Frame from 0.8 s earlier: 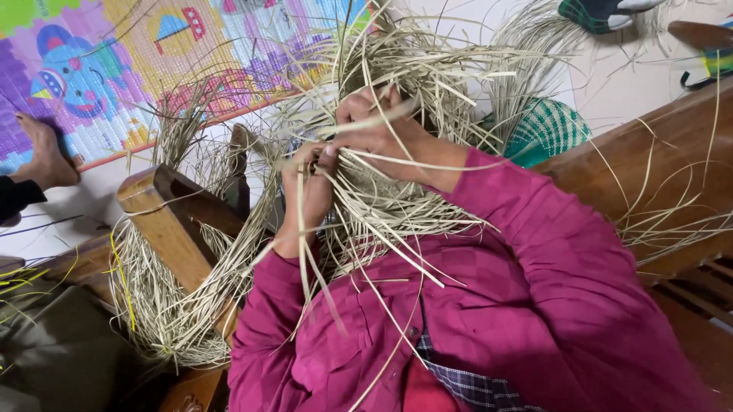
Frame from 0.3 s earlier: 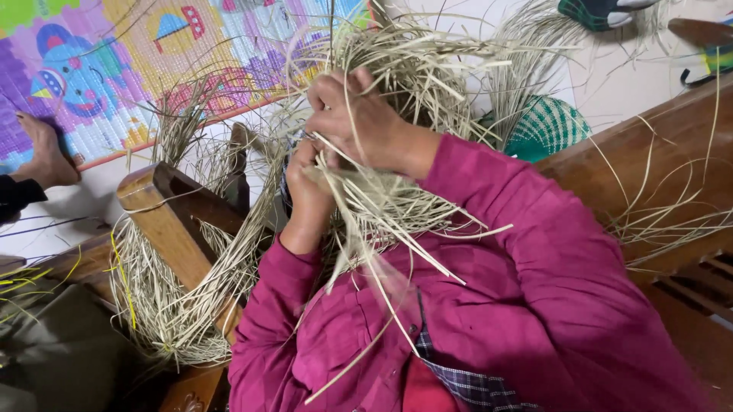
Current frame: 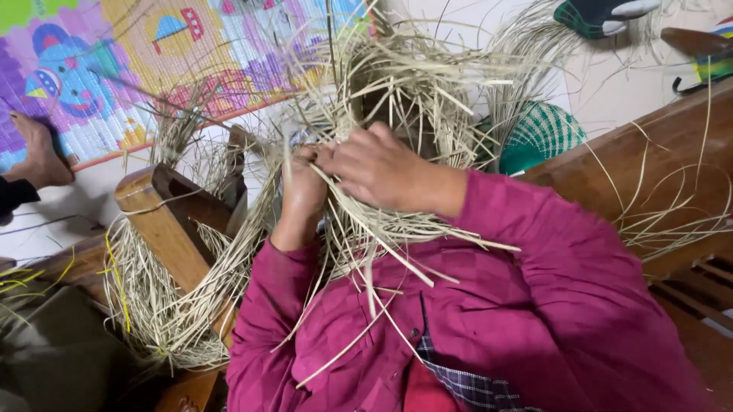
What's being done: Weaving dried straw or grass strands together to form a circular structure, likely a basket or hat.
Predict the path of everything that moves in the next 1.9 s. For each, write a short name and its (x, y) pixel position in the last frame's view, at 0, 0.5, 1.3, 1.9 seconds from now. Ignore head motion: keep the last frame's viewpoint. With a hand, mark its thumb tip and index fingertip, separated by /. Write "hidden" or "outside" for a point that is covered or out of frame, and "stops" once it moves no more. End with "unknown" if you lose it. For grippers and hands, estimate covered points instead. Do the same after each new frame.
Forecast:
partly woven straw basket: (395, 135) (390, 139) (382, 144) (385, 143)
left hand: (335, 147)/(332, 173) (340, 143)/(327, 150) (346, 147)/(341, 150) (336, 147)/(336, 162)
right hand: (336, 187)/(326, 172) (379, 223)/(355, 223) (343, 152)/(337, 147) (332, 150)/(339, 147)

